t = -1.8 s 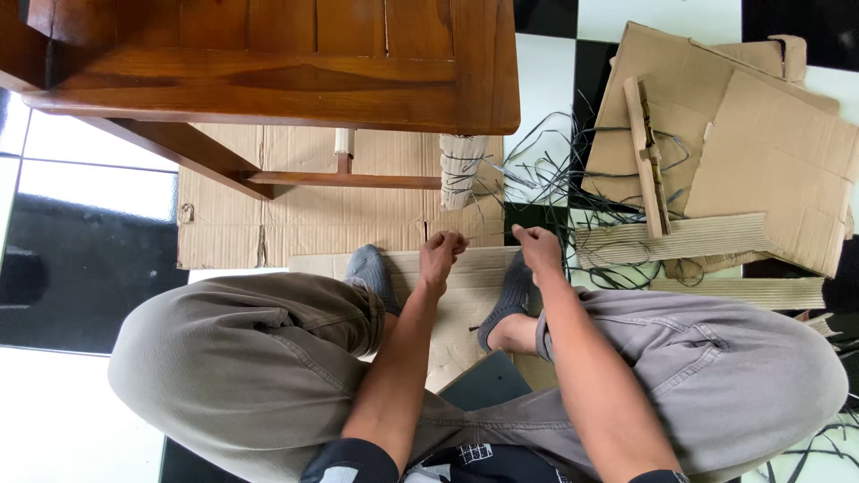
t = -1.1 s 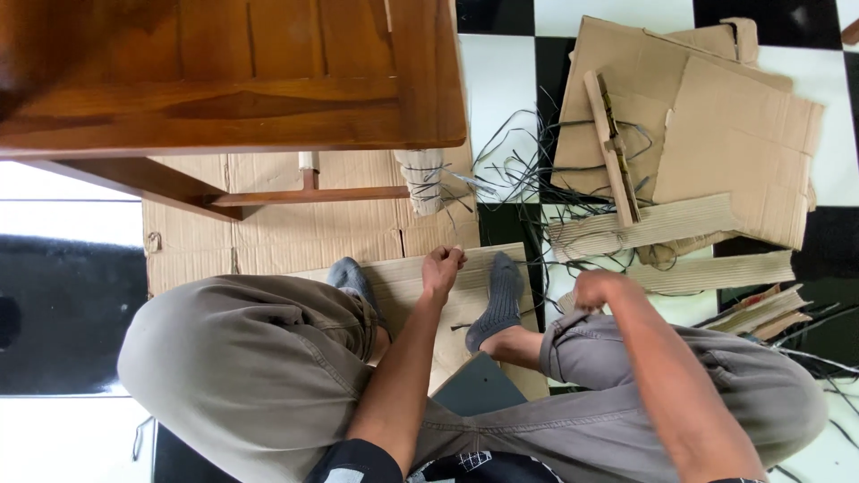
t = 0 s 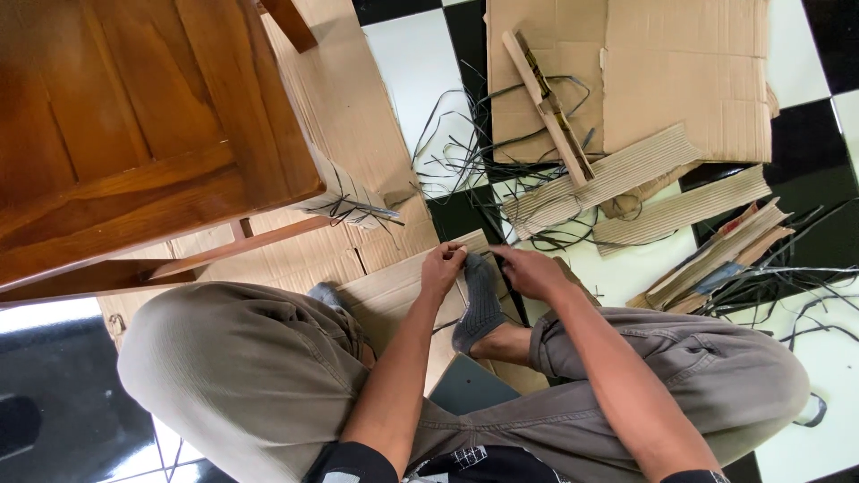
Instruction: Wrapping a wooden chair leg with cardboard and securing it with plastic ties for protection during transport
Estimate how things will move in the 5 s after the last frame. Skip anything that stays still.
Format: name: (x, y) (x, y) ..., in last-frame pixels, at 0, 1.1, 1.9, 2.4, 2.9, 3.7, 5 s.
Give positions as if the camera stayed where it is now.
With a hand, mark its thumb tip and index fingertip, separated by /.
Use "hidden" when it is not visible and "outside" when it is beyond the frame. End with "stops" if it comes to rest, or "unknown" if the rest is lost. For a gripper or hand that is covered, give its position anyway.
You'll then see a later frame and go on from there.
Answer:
thin plastic tie string: (467, 251) (460, 238) (425, 222) (428, 213) (408, 199) (398, 230) (421, 235)
left hand: (465, 251)/(463, 247) (468, 248)/(467, 219) (390, 213)/(408, 216) (357, 229)/(372, 225) (378, 220)/(372, 207) (383, 229)/(377, 235) (406, 248)/(406, 248)
right hand: (509, 269)/(492, 249) (467, 239)/(464, 234) (447, 220)/(449, 232) (491, 202)/(491, 201) (440, 166)/(438, 170) (416, 202)/(430, 204) (448, 232)/(449, 243)

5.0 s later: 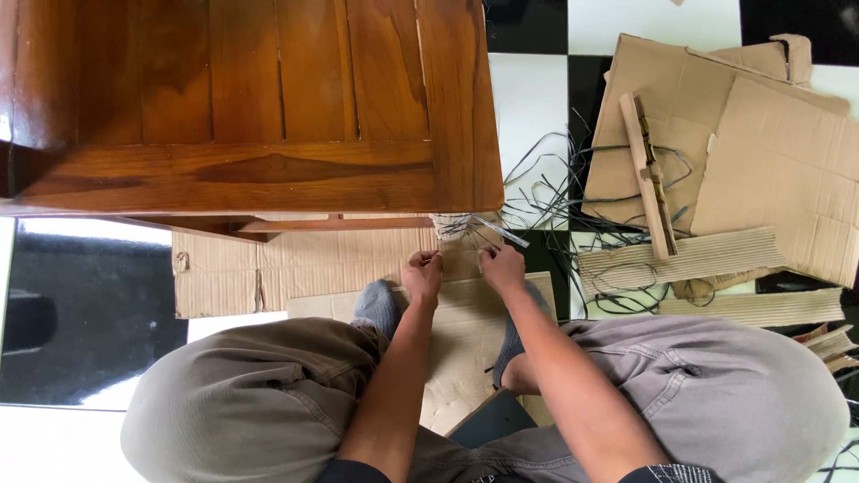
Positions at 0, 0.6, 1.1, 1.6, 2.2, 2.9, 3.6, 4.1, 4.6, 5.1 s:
thin plastic tie string: (459, 247) (449, 257) (451, 233) (443, 238) (445, 240) (458, 244) (454, 243) (454, 246) (457, 243) (455, 252)
left hand: (440, 256)/(439, 256) (448, 261)/(448, 256) (424, 233)/(422, 235) (426, 239)/(424, 237) (419, 237)/(417, 239) (442, 245)/(440, 247) (441, 248)/(439, 250) (442, 249)/(441, 250) (444, 252)/(444, 252) (447, 254)/(446, 253)
right hand: (489, 249)/(487, 261) (462, 283)/(455, 278) (479, 226)/(472, 237) (456, 202)/(464, 190) (473, 213)/(484, 218) (482, 254)/(482, 253) (482, 229)/(487, 229) (465, 257)/(467, 259) (471, 245)/(471, 241) (488, 247)/(473, 240)

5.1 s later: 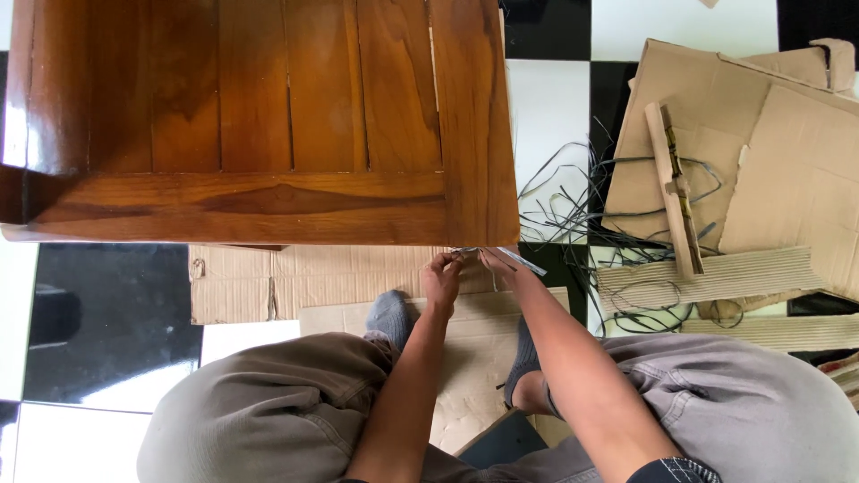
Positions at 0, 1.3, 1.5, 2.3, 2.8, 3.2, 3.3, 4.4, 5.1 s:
right hand: (502, 248)/(487, 240) (474, 268)/(476, 264) (471, 272)/(467, 272) (462, 250)/(465, 250) (458, 249)/(466, 250) (466, 258)/(468, 258) (467, 259)/(465, 256) (470, 254)/(468, 253) (469, 251)/(471, 250)

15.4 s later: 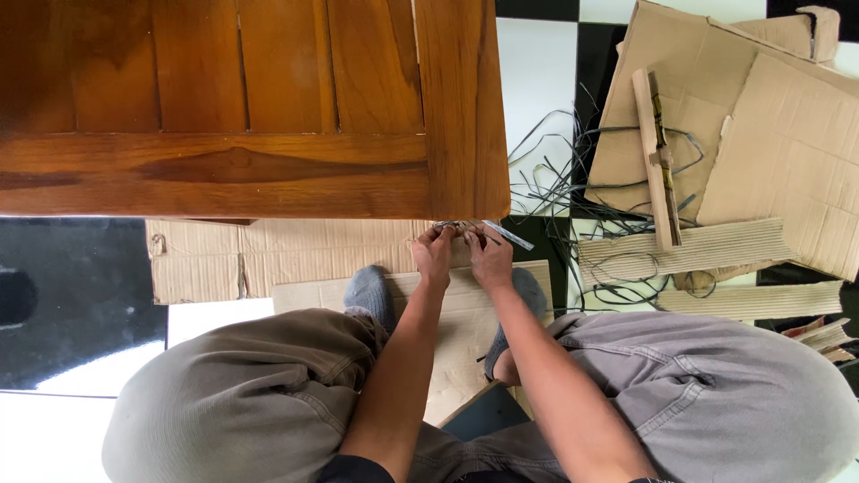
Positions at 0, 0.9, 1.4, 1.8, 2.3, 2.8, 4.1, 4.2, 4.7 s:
right hand: (472, 234)/(469, 232) (467, 238)/(469, 236) (465, 237)/(466, 236) (462, 238)/(463, 239) (463, 238)/(464, 240) (465, 238)/(468, 239) (480, 215)/(480, 225) stops

